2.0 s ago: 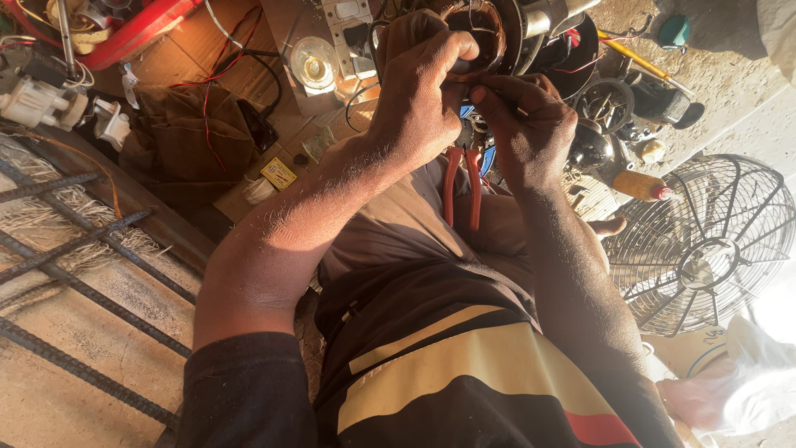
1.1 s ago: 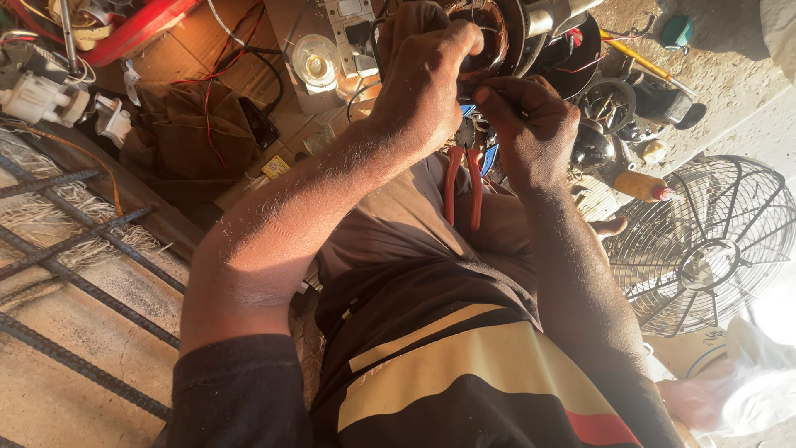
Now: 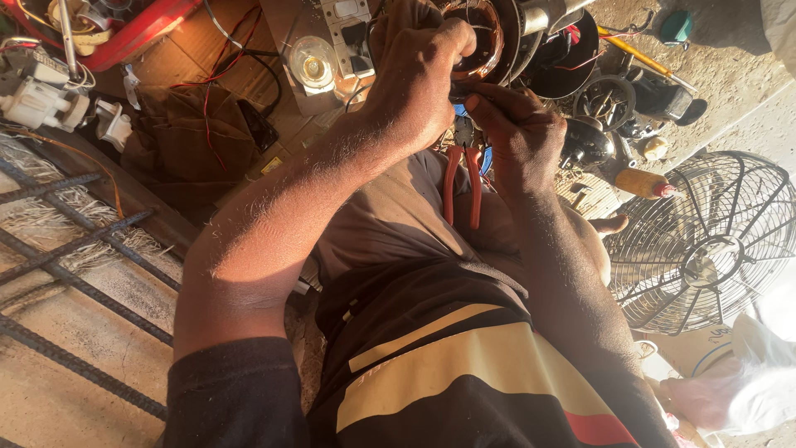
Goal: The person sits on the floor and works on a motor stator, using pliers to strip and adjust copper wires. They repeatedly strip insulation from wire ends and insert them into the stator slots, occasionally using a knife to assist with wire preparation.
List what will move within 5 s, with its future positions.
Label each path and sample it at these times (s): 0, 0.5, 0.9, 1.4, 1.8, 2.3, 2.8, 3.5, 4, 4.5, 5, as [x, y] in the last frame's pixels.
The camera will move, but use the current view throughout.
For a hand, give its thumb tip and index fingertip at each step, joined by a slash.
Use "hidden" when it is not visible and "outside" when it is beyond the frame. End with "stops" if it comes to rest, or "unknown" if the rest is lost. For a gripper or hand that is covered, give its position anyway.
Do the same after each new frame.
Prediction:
small thin knife blade: [460, 86] [455, 85] [452, 85] [450, 86] [455, 87] [461, 86] [469, 95] [460, 92] [453, 92] [504, 109] [458, 99]
left hand: [447, 80]/[465, 51] [442, 78]/[461, 49] [443, 80]/[459, 51] [446, 78]/[460, 51] [446, 78]/[463, 51] [446, 75]/[465, 50] [445, 83]/[462, 54] [449, 82]/[462, 53] [457, 87]/[463, 52] [439, 84]/[461, 56] [417, 83]/[448, 56]
right hand: [473, 102]/[475, 87] [466, 105]/[469, 88] [461, 107]/[469, 88] [457, 110]/[464, 87] [465, 105]/[470, 89] [463, 110]/[478, 88] [477, 105]/[487, 93] [465, 104]/[475, 95] [460, 112]/[468, 95] [525, 120]/[536, 113] [455, 127]/[466, 104]

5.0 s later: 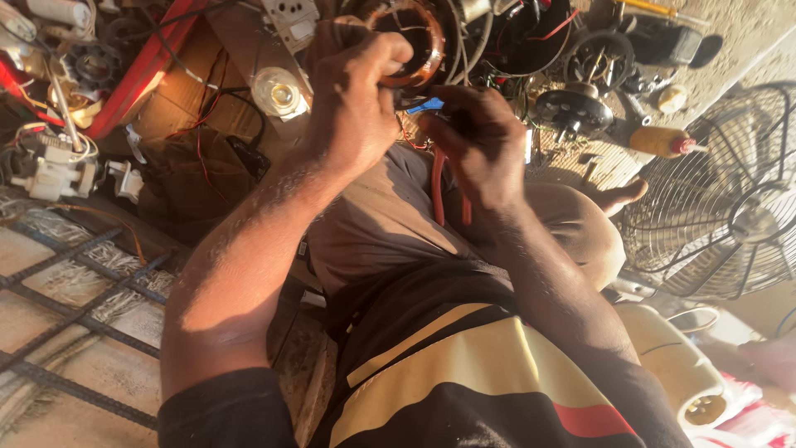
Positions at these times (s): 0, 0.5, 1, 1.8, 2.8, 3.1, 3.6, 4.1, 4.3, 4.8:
small thin knife blade: [425, 95] [412, 91] [405, 91] [425, 95] [425, 96] [488, 92] [510, 133] [509, 130] stops
left hand: [384, 86]/[405, 53] [373, 92]/[397, 54] [374, 92]/[398, 54] [380, 90]/[399, 54] [382, 85]/[402, 53] [394, 84]/[403, 52] [406, 104]/[413, 70] [422, 99]/[425, 97] [420, 91]/[417, 87] [369, 51]/[370, 35]
right hand: [427, 124]/[435, 97] [419, 103]/[426, 95] [415, 106]/[419, 94] [433, 102]/[435, 98] [437, 102]/[438, 99] [496, 108]/[507, 93] [526, 141]/[531, 132] [523, 140]/[524, 136] [519, 140]/[521, 134] [516, 135]/[516, 130]

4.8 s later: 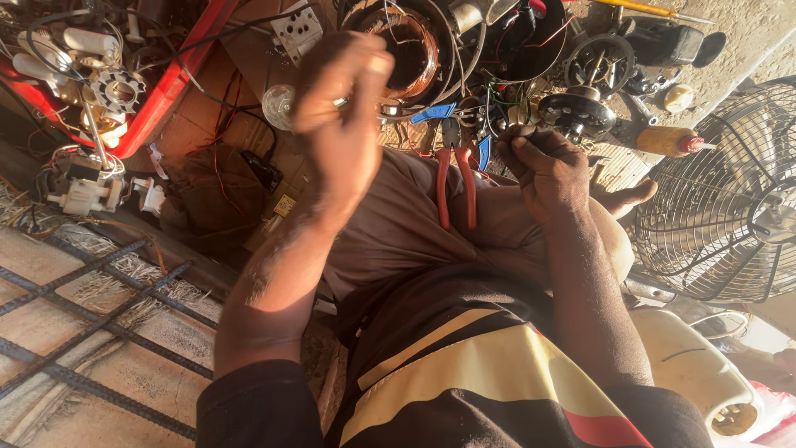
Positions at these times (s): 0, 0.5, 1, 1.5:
small thin knife blade: [510, 133] [524, 127] [506, 145] [471, 183]
left hand: [373, 64]/[374, 49] [313, 158]/[318, 152] [446, 185]/[444, 179] [464, 186]/[470, 198]
right hand: [521, 140]/[522, 135] [539, 131]/[539, 121] [516, 156]/[527, 141] [488, 186]/[483, 179]

